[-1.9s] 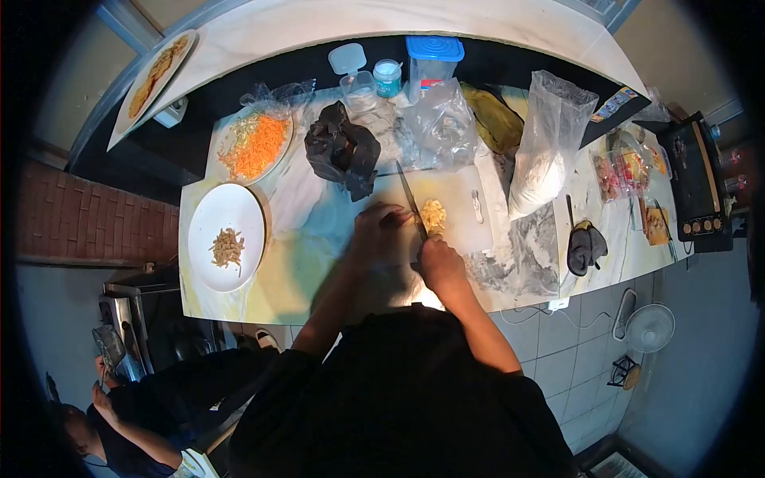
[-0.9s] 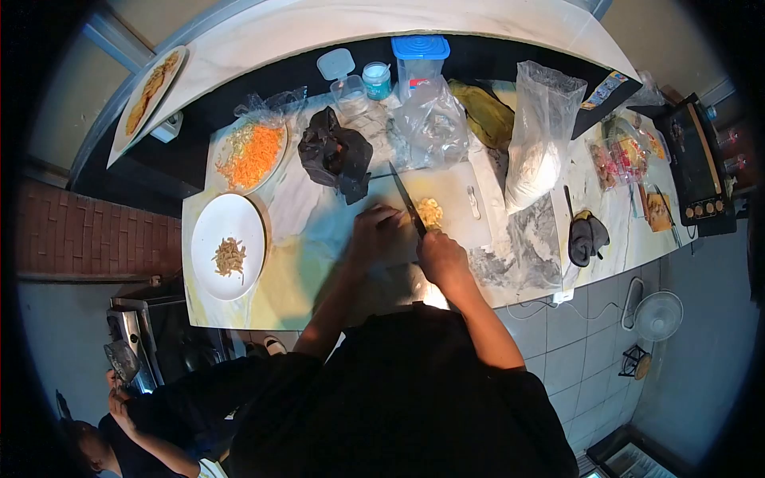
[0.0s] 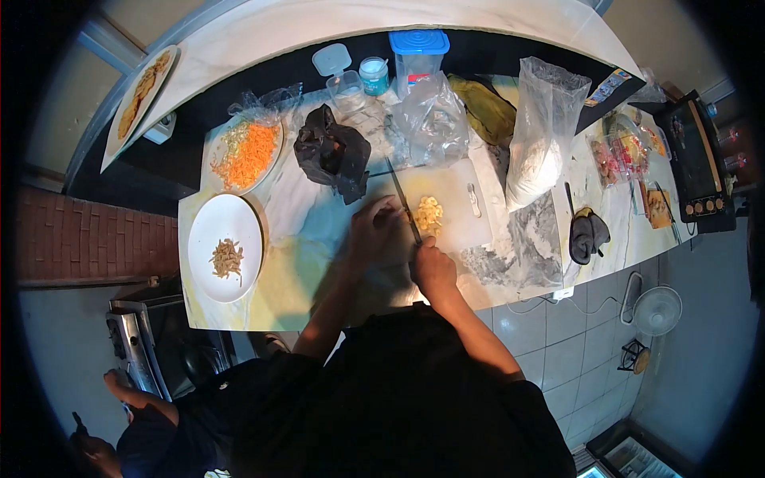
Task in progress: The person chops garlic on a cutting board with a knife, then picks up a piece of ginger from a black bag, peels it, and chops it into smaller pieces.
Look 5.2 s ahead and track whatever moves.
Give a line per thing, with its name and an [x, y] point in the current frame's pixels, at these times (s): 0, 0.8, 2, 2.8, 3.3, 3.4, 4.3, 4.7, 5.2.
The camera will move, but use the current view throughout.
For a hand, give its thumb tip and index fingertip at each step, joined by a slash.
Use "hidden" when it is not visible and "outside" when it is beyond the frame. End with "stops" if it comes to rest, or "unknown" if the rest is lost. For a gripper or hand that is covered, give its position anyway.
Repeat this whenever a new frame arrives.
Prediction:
left hand: [399, 207]/[394, 196] [403, 221]/[399, 210] stops

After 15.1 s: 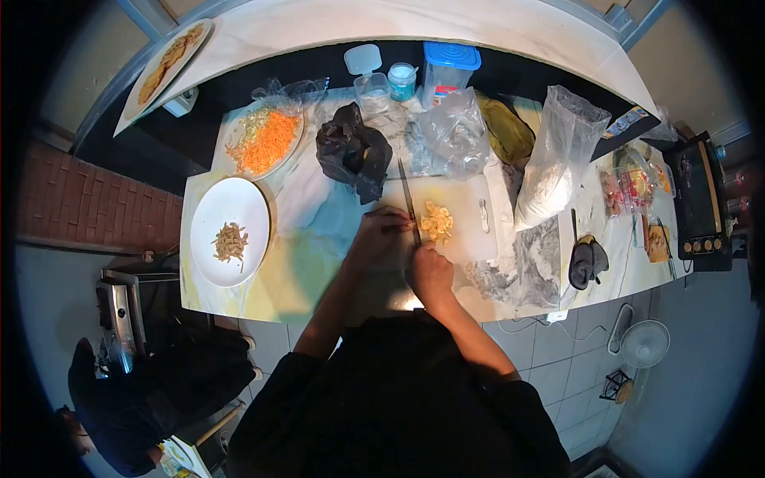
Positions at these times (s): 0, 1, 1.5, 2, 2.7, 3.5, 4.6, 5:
left hand: [406, 225]/[409, 216] [402, 225]/[406, 215] [400, 223]/[405, 214] [401, 221]/[406, 211] [406, 221]/[407, 213] [358, 156]/[363, 144] [340, 168]/[338, 162] [368, 209]/[355, 202]

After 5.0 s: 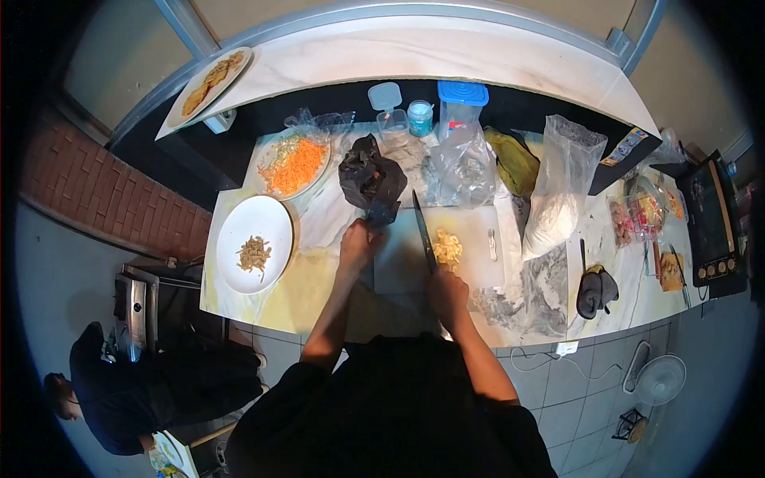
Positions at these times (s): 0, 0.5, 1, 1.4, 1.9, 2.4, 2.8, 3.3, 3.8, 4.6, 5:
kitchen knife: [424, 237] [425, 236] [424, 235] [424, 234] [431, 227] [460, 245] stops
left hand: [384, 234]/[372, 227] [379, 237]/[378, 232] [370, 193]/[368, 184] [366, 170]/[366, 159] [369, 193]/[363, 166] [409, 249]/[415, 214] [437, 262]/[436, 231] [449, 255]/[450, 231] [477, 236]/[486, 216] [469, 183]/[476, 180] [469, 190]/[464, 183]
right hand: [433, 272]/[440, 276] [429, 269]/[441, 275] [429, 274]/[438, 276] [433, 274]/[439, 275] [437, 267]/[448, 265] [466, 270]/[476, 270] [471, 273]/[483, 274] [466, 273]/[478, 272] stops

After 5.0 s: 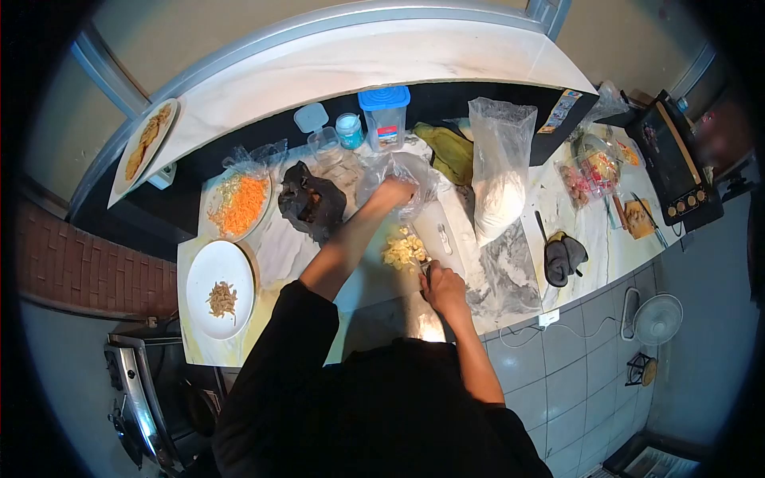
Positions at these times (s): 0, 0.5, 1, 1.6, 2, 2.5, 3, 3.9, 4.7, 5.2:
kitchen knife: [417, 246] [419, 240] [423, 240] [426, 247] [427, 246] [423, 236] [424, 237] [389, 268] [379, 267] [376, 260]
crumpled clear plastic bag: [397, 182] [376, 169] [360, 157] [408, 195] [422, 193] [451, 124] [458, 111] [433, 153] stops
left hand: [411, 190]/[405, 184] [406, 170]/[406, 159] [392, 147]/[388, 136] [353, 157]/[353, 160] [409, 167]/[398, 180] [440, 91]/[450, 96] [469, 109]/[465, 112] [347, 255]/[355, 253] [337, 259]/[345, 257] [347, 257]/[355, 257]
right hand: [421, 271]/[435, 264] [430, 270]/[439, 271] [436, 268]/[443, 275] [433, 265]/[444, 259] [434, 266]/[443, 260] [434, 265]/[442, 258] [433, 263]/[442, 255] [400, 284]/[409, 292] [393, 289]/[399, 297] [393, 287]/[399, 292]

